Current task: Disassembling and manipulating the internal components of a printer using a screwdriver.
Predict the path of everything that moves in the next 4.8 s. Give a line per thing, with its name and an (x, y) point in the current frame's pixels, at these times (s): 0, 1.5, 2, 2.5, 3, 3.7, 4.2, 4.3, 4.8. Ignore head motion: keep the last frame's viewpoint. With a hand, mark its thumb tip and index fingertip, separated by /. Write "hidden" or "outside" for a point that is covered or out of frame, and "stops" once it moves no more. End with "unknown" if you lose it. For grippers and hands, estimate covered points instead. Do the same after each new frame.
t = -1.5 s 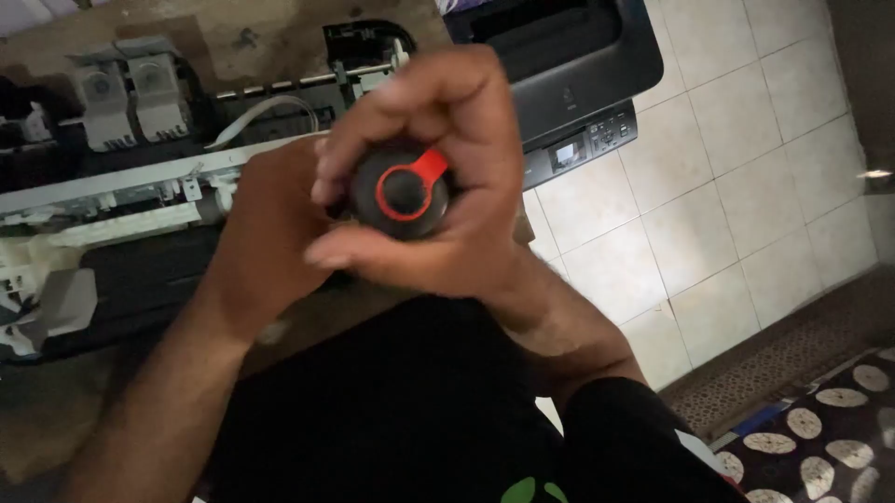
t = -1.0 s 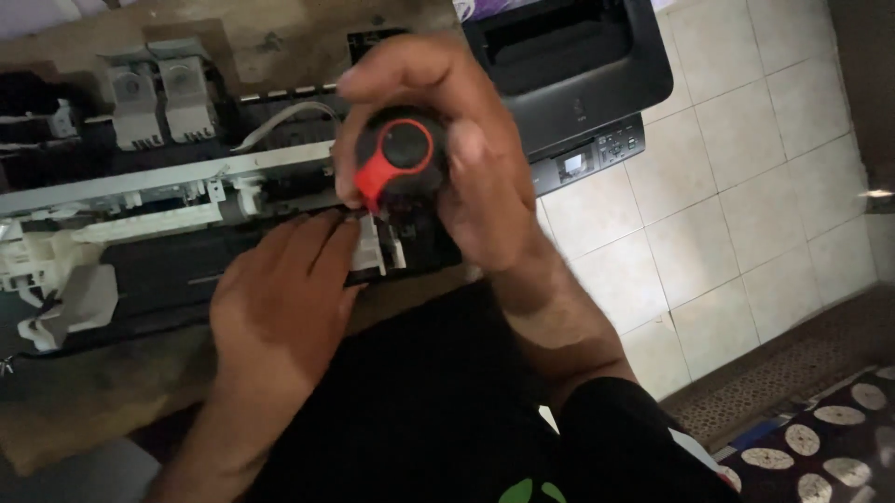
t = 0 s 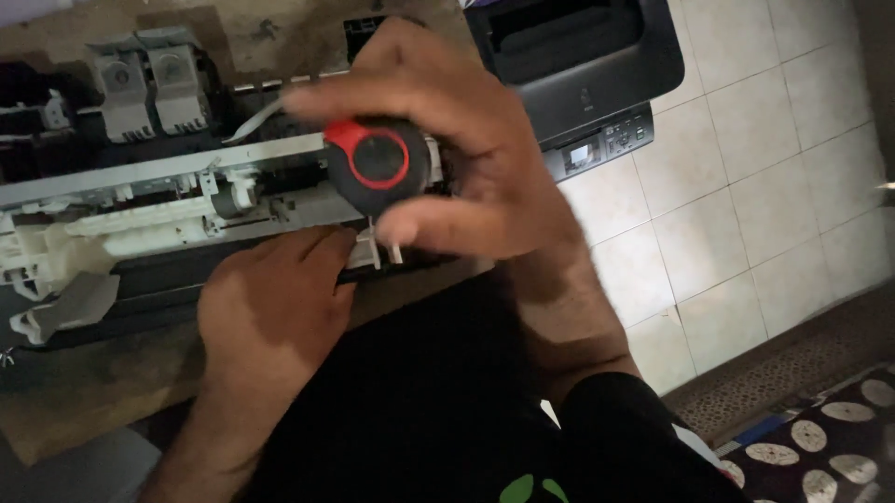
black and red multi-bit screwdriver: (378, 166) (406, 166) (432, 133) (418, 153) (423, 185) (431, 181) (443, 195) stops
left hand: (346, 289)/(348, 238) (394, 255)/(370, 241) (384, 202)/(334, 221) (383, 196)/(354, 220) (381, 196)/(358, 219) (382, 199)/(370, 215) (392, 195)/(378, 208) (392, 198)/(378, 205) (389, 202)/(379, 204)
right hand: (386, 230)/(308, 112) (385, 292)/(332, 87) (330, 211)/(395, 11) (300, 219)/(364, 59) (320, 209)/(325, 70) (335, 210)/(325, 78) (353, 219)/(336, 97) stops

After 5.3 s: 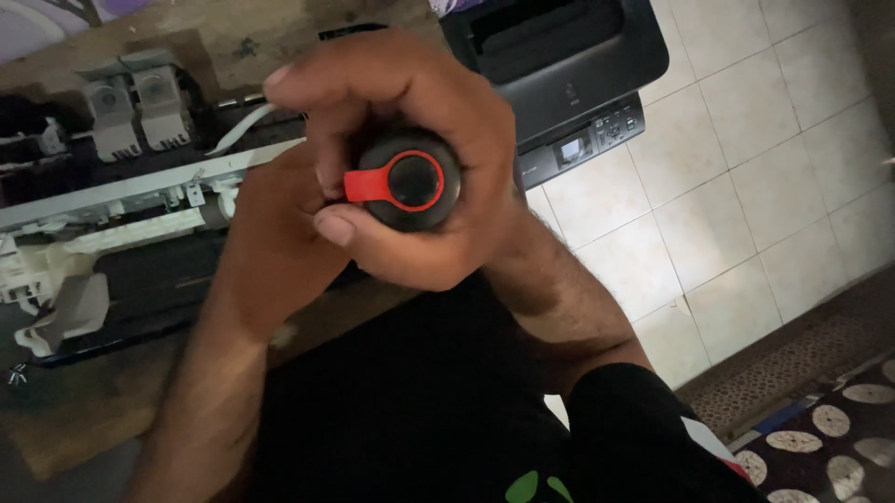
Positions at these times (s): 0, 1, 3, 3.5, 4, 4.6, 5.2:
black and red multi-bit screwdriver: (408, 180) (386, 169) (521, 151) (555, 136) (580, 182) (454, 217) (278, 138)
left hand: (366, 203)/(360, 215) (400, 236)/(369, 186) (78, 371)/(79, 395) unknown
right hand: (313, 207)/(291, 85) (284, 198)/(215, 27) (618, 148)/(582, 95) (641, 127)/(613, 91) (696, 230)/(657, 133) (494, 206)/(542, 123) (220, 118)/(258, 69)

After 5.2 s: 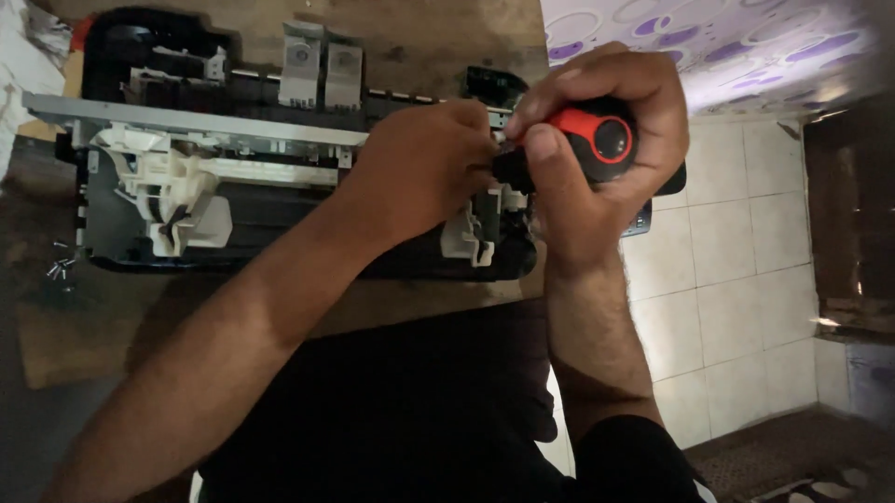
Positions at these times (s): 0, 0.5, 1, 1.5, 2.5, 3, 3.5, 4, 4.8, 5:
black and red multi-bit screwdriver: (566, 145) (557, 144) (551, 141) (542, 156) (559, 124) (556, 114) (562, 124) (554, 137) (550, 136) (561, 149)
left hand: (492, 178)/(481, 176) (496, 177)/(483, 180) (496, 171)/(485, 178) (502, 183)/(476, 168) (516, 180)/(488, 161) (504, 172)/(489, 162) (504, 175)/(506, 151) (511, 186)/(482, 164) (505, 179)/(502, 148) (503, 174)/(507, 147)
right hand: (543, 117)/(572, 93) (536, 117)/(558, 93) (525, 104)/(549, 86) (541, 104)/(559, 92) (556, 62)/(610, 36) (520, 76)/(596, 17) (655, 113)/(568, 16) (535, 80)/(608, 49) (518, 119)/(559, 73) (542, 169)/(549, 76)

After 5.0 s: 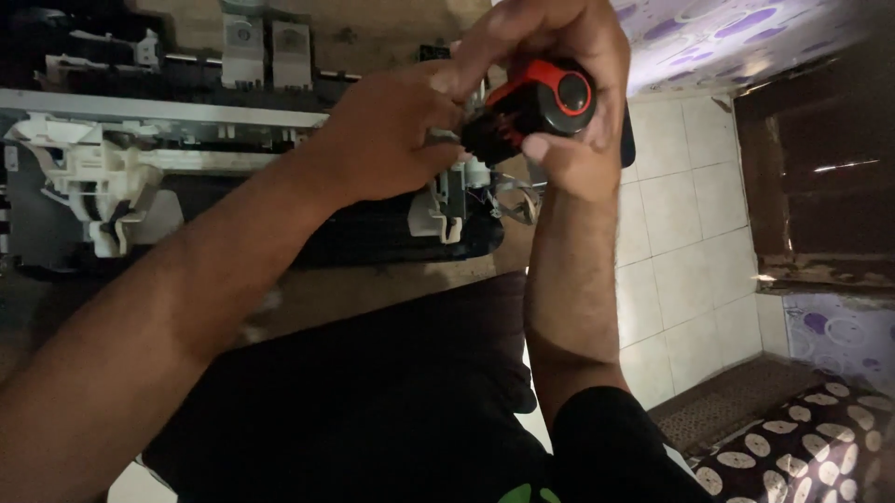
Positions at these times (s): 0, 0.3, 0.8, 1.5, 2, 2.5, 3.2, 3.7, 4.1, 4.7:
black and red multi-bit screwdriver: (531, 110) (533, 98) (532, 91) (537, 103) (543, 100) (550, 88) (536, 112) (534, 89) (534, 89) (553, 91)
left hand: (470, 151)/(472, 124) (474, 154)/(455, 129) (481, 162)/(452, 140) (471, 162)/(473, 128) (477, 159)/(468, 126) (484, 158)/(463, 134) (470, 164)/(457, 135) (469, 156)/(476, 127) (481, 146)/(468, 132) (472, 164)/(468, 123)
right hand: (515, 132)/(515, 38) (500, 65)/outside (487, 91)/outside (506, 95)/outside (497, 68)/outside (487, 68)/outside (471, 89)/outside (486, 79)/(569, 6) (480, 96)/(518, 26) (509, 97)/(546, 16)

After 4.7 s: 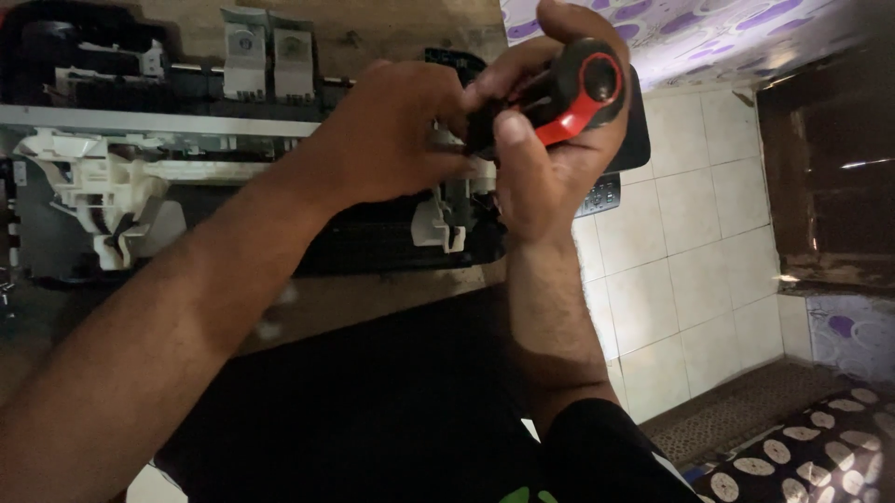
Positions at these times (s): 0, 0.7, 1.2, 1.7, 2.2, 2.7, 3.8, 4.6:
black and red multi-bit screwdriver: (552, 101) (753, 224) (737, 219) (738, 235) (730, 248) (724, 252) (727, 249) (734, 256)
left hand: (475, 171)/(470, 129) (420, 163)/(443, 176) (435, 156)/(434, 170) (451, 146)/(442, 157) (465, 156)/(465, 158) (459, 165)/(450, 167) (477, 154)/(481, 152) (473, 163)/(480, 156)
right hand: (506, 107)/(544, 22) (782, 268)/(829, 150) (757, 258)/(779, 164) (746, 277)/(768, 190) (738, 296)/(758, 207) (730, 309)/(744, 216) (742, 295)/(749, 212) (752, 304)/(757, 216)

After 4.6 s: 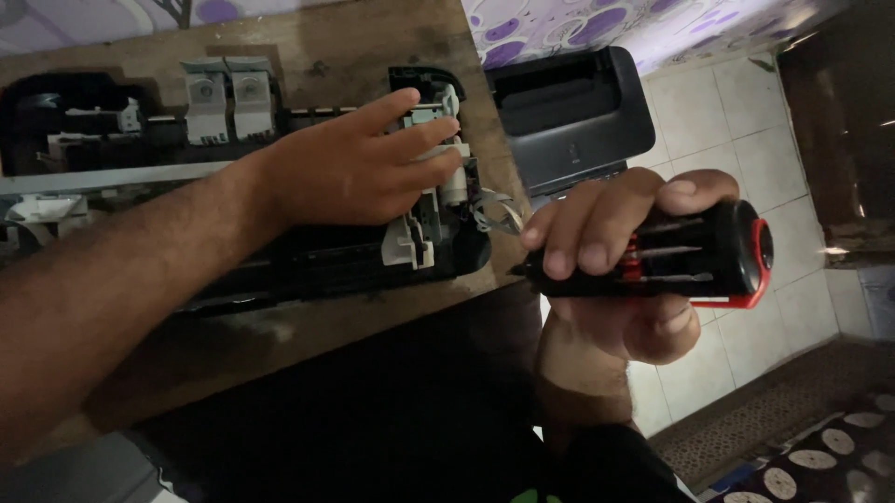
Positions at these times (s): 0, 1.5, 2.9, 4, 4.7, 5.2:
black and red multi-bit screwdriver: (652, 256) (530, 136) (467, 153) (496, 196) (452, 155) (443, 159)
left hand: (428, 175)/(435, 167) (426, 204)/(416, 208) (333, 118)/(347, 118) (392, 168)/(362, 176) (384, 127)/(350, 149) (370, 122)/(351, 146)
right hand: (675, 305)/(670, 210) (441, 189)/(499, 51) (384, 161)/(410, 113) (378, 197)/(434, 126) (369, 169)/(391, 115) (365, 171)/(383, 118)

